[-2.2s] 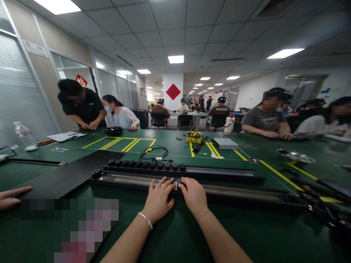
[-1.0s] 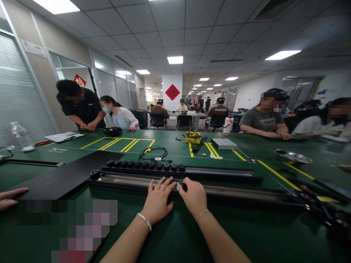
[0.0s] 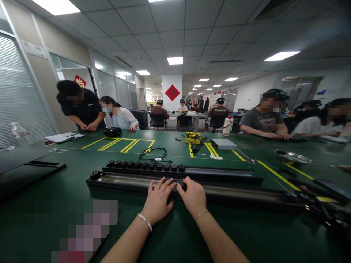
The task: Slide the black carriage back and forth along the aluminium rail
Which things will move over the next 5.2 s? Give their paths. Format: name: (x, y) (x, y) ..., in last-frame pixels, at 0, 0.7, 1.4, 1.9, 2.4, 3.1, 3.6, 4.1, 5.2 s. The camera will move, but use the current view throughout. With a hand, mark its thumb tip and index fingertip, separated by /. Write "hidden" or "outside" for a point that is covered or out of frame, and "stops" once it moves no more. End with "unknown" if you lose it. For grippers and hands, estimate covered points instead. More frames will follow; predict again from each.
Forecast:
left hand: (172, 200)/(177, 184) (172, 200)/(176, 187) (172, 199)/(176, 188) (172, 198)/(178, 186) (176, 197)/(177, 180) stops

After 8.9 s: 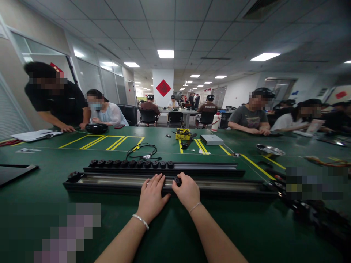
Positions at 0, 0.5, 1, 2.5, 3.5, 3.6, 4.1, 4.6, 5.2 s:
left hand: (166, 193)/(165, 177) (166, 193)/(166, 177) (165, 193)/(166, 177) (166, 193)/(165, 177) (166, 193)/(165, 177) (166, 193)/(165, 177) (172, 194)/(169, 176) (174, 193)/(173, 177) (176, 192)/(176, 177)

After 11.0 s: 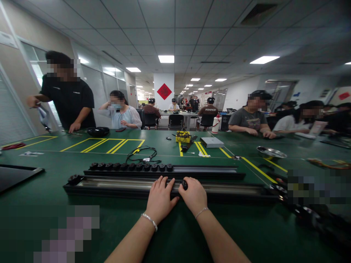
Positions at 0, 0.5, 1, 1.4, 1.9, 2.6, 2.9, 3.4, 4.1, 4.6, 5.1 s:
black carriage with knob: (184, 185) (184, 185) (184, 185) (186, 185) (187, 185) (188, 185) (188, 185) (189, 185) stops
right hand: (183, 185)/(183, 182) (183, 185)/(183, 183) (184, 185)/(184, 181) (185, 185)/(184, 182) (186, 185)/(185, 182) (186, 185)/(186, 180) (187, 185)/(186, 181) (188, 185)/(187, 180) (189, 185)/(189, 181) (189, 185)/(190, 179) (189, 185)/(190, 178)

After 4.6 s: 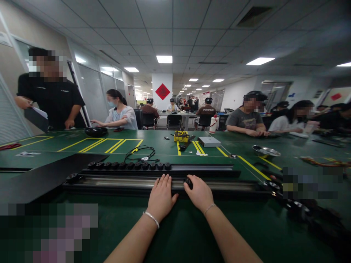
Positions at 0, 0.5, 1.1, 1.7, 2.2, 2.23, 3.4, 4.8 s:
left hand: (177, 193)/(172, 178) (185, 193)/(179, 178) (186, 194)/(180, 178) (187, 194)/(180, 178) (187, 195)/(180, 178) (187, 195)/(180, 178) (187, 195)/(184, 179) (186, 196)/(183, 179)

